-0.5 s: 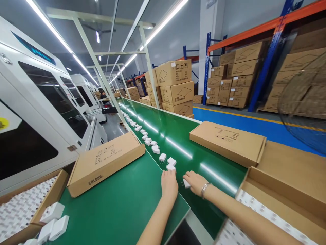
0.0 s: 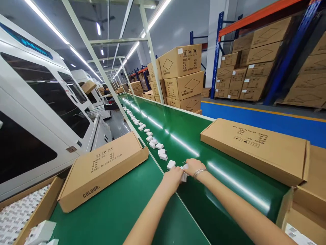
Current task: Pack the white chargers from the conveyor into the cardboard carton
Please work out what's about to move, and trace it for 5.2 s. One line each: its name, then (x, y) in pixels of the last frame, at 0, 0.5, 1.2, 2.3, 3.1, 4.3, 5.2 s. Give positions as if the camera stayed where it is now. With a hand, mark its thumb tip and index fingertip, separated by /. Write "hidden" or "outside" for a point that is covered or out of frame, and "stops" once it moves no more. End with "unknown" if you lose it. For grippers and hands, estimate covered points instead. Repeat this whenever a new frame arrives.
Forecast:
bunch of white chargers: (184, 173) (188, 177) (195, 184) outside outside outside hidden
bunch of white chargers: hidden hidden hidden hidden (178, 175) (178, 175) (186, 183)
left hand: (177, 180)/(181, 175) (176, 170)/(173, 164) (182, 191)/(183, 174) (175, 185)/(180, 187) stops

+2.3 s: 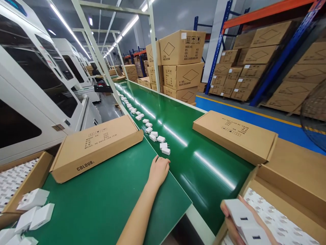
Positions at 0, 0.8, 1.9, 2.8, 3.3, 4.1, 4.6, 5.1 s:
bunch of white chargers: (247, 225) outside (289, 199) hidden hidden hidden hidden hidden
bunch of white chargers: hidden (171, 155) (171, 155) (177, 162) (194, 187) (200, 179) (194, 168) (191, 170)
left hand: (168, 164)/(172, 165) (169, 163)/(172, 165) (169, 163)/(172, 165) (168, 164)/(171, 165) (169, 153)/(171, 153) (180, 161)/(185, 158) (182, 169)/(183, 161) (180, 170)/(185, 160)
right hand: (238, 198)/(227, 216) (243, 201)/(232, 218) (270, 176)/(280, 187) (179, 171)/(176, 166) (207, 194)/(186, 184) (204, 186)/(201, 178) (197, 176)/(196, 169) (190, 177)/(189, 163)

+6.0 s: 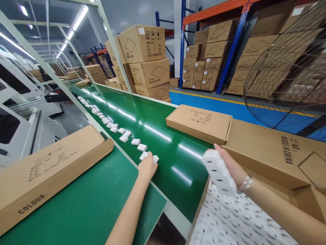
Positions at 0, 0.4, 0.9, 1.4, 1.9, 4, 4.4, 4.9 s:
bunch of white chargers: (219, 173) (254, 207) (253, 208) (248, 202) (265, 190) hidden hidden hidden
bunch of white chargers: (154, 159) (149, 155) (151, 157) (154, 160) (158, 162) (159, 160) (157, 171) (156, 170)
left hand: (154, 163)/(152, 157) (150, 158)/(145, 157) (152, 160)/(147, 158) (154, 163)/(150, 156) (160, 167)/(157, 162) (158, 163)/(162, 157) (161, 178)/(160, 167) (163, 176)/(160, 169)
right hand: (213, 146)/(210, 164) (235, 167)/(230, 187) (234, 169)/(228, 188) (232, 167)/(228, 186) (250, 173)/(256, 179) (227, 163)/(224, 158) (137, 152)/(142, 150) (142, 144)/(147, 142)

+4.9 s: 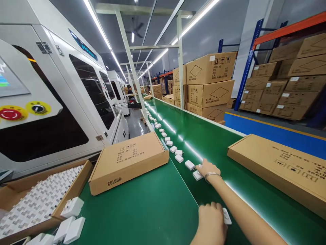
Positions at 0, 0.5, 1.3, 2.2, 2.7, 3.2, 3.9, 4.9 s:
bunch of white chargers: (225, 216) (220, 214) (236, 222) outside outside outside outside hidden
left hand: (227, 229)/(220, 213) (225, 229)/(216, 208) (228, 228)/(224, 210) (219, 206)/(219, 206) (218, 199)/(214, 219) (219, 202)/(215, 219) (214, 202)/(216, 201) (203, 193)/(208, 191)
right hand: (196, 167)/(202, 166) (197, 168)/(201, 170) (246, 234)/(233, 211) (281, 232)/outside outside outside outside (214, 179)/(216, 177)

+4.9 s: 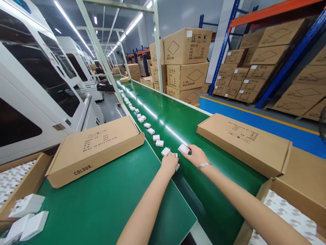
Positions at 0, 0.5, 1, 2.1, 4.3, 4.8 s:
bunch of white chargers: (184, 149) (174, 157) (187, 163) (189, 175) hidden outside
pair of white chargers: hidden hidden hidden hidden (230, 211) outside
left hand: (173, 165)/(179, 163) (158, 149)/(156, 140) (175, 156)/(174, 152) (172, 171)/(177, 172) (229, 219)/(235, 203) outside/(257, 234)
right hand: (183, 153)/(185, 150) (174, 159)/(176, 156) (188, 168)/(189, 164) (184, 180)/(185, 171) unknown

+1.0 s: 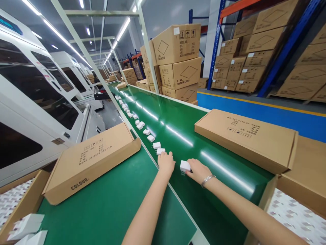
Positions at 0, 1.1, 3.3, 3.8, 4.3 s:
bunch of white chargers: (185, 166) (188, 179) hidden outside hidden
pair of white chargers: hidden hidden (231, 220) outside outside
left hand: (173, 160)/(171, 155) (170, 176)/(175, 177) (231, 229)/(235, 210) outside outside
right hand: (187, 171)/(188, 167) (182, 186)/(184, 175) unknown

